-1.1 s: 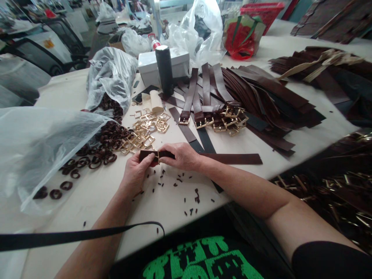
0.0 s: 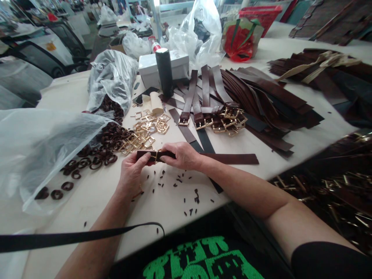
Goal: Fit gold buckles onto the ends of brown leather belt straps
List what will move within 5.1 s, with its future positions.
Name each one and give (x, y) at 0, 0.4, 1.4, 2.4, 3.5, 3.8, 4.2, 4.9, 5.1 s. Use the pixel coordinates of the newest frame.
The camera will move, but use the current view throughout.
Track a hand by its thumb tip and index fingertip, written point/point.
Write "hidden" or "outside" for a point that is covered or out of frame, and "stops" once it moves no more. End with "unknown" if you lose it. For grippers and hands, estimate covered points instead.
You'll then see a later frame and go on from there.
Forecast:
brown leather belt strap: (203, 157) (202, 156) (202, 158) (216, 158) (204, 161) (207, 160) (204, 160) (180, 144) (173, 127)
left hand: (150, 154)/(150, 154) (156, 156)/(153, 155) (153, 154)/(150, 151) (153, 160)/(150, 157) (137, 147)/(153, 149) (154, 157)/(156, 145) (153, 160)/(146, 161) (151, 161)/(147, 157) (153, 159)/(155, 156)
right hand: (161, 158)/(163, 156) (160, 157)/(161, 155) (161, 154)/(159, 153) (161, 163)/(159, 161) (157, 153)/(165, 156) (156, 156)/(162, 159) (155, 160)/(163, 160) (161, 167)/(158, 165) (166, 151)/(161, 151)

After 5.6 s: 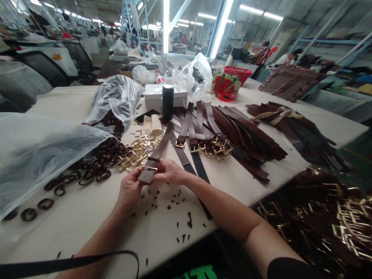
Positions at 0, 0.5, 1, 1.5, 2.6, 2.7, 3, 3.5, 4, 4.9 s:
brown leather belt strap: (161, 146) (163, 138) (157, 138) (154, 140) (149, 144) (149, 144) (149, 144) (149, 145) (148, 148) (146, 150)
gold buckle: (149, 168) (152, 165) (156, 169) (159, 173) (156, 175) (155, 175) (154, 175) (153, 176) (152, 180) (152, 180)
small brown leather keeper loop: hidden hidden hidden hidden (133, 166) (133, 167) (130, 168) (139, 168) (144, 169) (148, 169)
left hand: (152, 176)/(150, 173) (154, 172)/(152, 172) (160, 174)/(159, 172) unknown
right hand: (149, 180)/(148, 169) (152, 168)/(146, 170) (154, 164)/(153, 169) (155, 164)/(155, 167) (150, 171)/(154, 174) (150, 171)/(154, 174) (150, 171)/(154, 174) (149, 171)/(153, 173) (145, 174)/(150, 178) (147, 174)/(147, 178)

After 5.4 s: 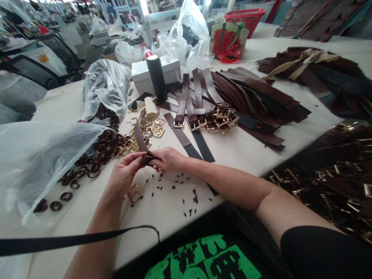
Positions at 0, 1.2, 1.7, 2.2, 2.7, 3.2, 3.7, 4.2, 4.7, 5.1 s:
brown leather belt strap: (139, 137) (138, 138) (140, 138) (140, 136) (140, 135) (137, 143) (125, 143) (127, 139) (130, 141) (129, 143)
left hand: (144, 158)/(144, 154) (145, 159)/(144, 153) (149, 160)/(146, 154) (153, 160)/(151, 157) (151, 156)/(134, 140) (141, 153)/(134, 141) (141, 156)/(140, 149) (149, 159)/(143, 153) (139, 151)/(140, 150) (136, 153)/(138, 152)
right hand: (148, 163)/(153, 166) (148, 160)/(153, 164) (149, 160)/(154, 163) (150, 162)/(152, 163) (149, 155)/(151, 159) (146, 164)/(149, 166) (147, 162)/(152, 165) (147, 157)/(151, 162) (148, 159)/(152, 164) (149, 165)/(152, 167)

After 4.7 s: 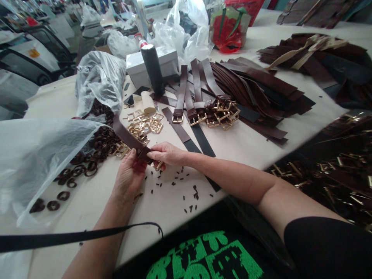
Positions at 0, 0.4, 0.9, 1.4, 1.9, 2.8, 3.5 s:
brown leather belt strap: (126, 137) (126, 140) (118, 133) (115, 140) (109, 143) (123, 137) (118, 140)
left hand: (136, 147)/(138, 147) (134, 149)/(135, 149) (144, 154)/(140, 149) (142, 152)/(138, 154) (144, 150)/(140, 146) (142, 149)/(148, 141) (146, 151)/(146, 149)
right hand: (146, 156)/(150, 161) (148, 161)/(151, 164) (147, 151)/(152, 157) (148, 151)/(152, 157) (147, 155)/(152, 158) (143, 152)/(144, 153) (145, 156)/(151, 152)

